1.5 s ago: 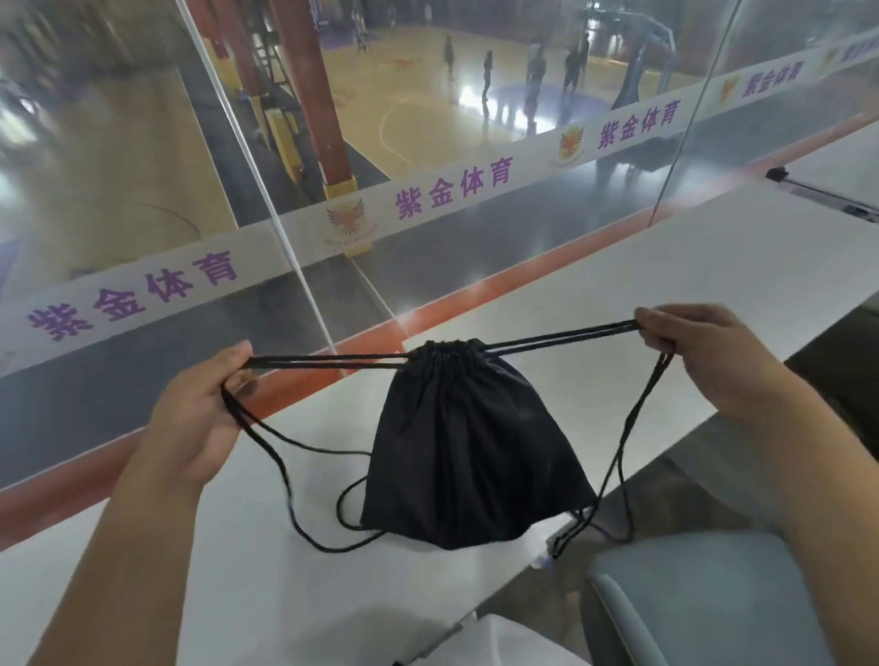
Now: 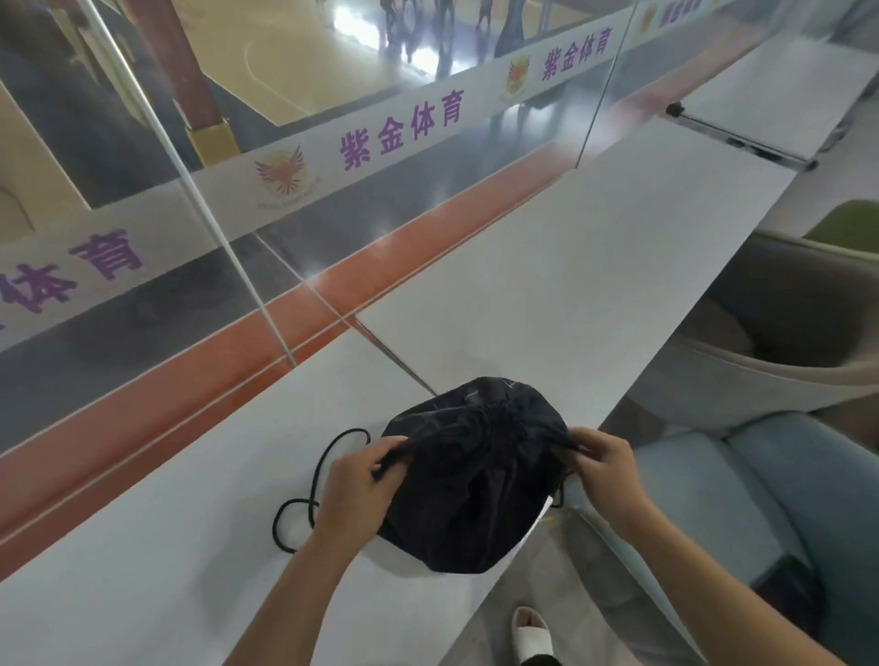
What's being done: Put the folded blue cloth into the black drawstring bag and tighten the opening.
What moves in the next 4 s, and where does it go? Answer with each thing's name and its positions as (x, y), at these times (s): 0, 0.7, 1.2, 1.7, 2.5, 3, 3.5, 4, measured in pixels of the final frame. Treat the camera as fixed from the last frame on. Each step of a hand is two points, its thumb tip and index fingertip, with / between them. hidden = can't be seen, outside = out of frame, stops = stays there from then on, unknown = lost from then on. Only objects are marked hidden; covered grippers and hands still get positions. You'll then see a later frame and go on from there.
black drawstring bag: (474, 471) outside hidden hidden outside outside outside outside
left hand: (408, 455)/(420, 440) (708, 577)/(762, 570) unknown
right hand: (550, 451)/(542, 444) outside unknown

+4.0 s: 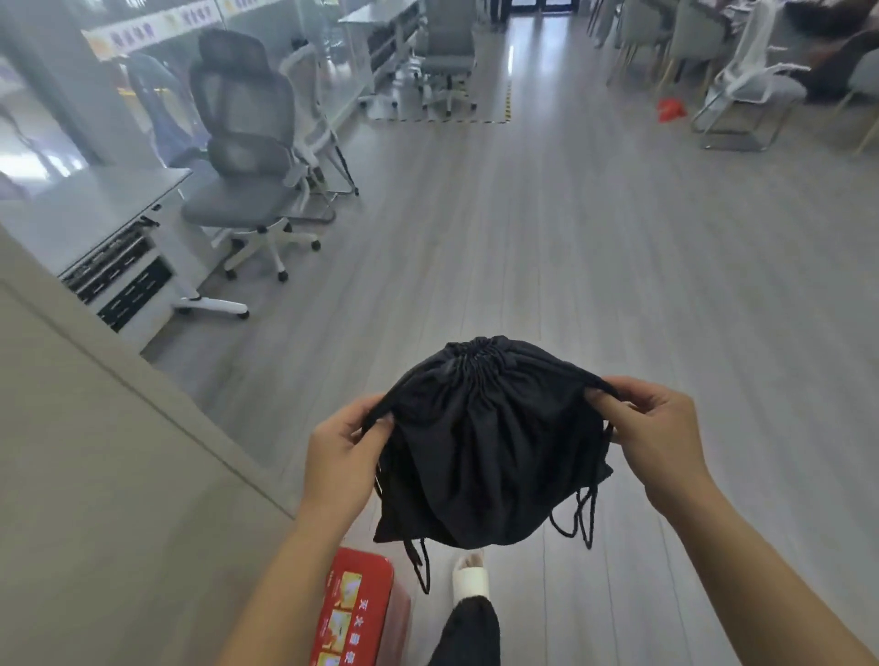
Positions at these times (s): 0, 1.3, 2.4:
black drawstring bag: (488, 442) (75, 112) outside
left hand: (394, 416)/(407, 401) (6, 119)/(3, 104) outside
right hand: (588, 392)/(581, 387) (85, 72)/(73, 62) outside

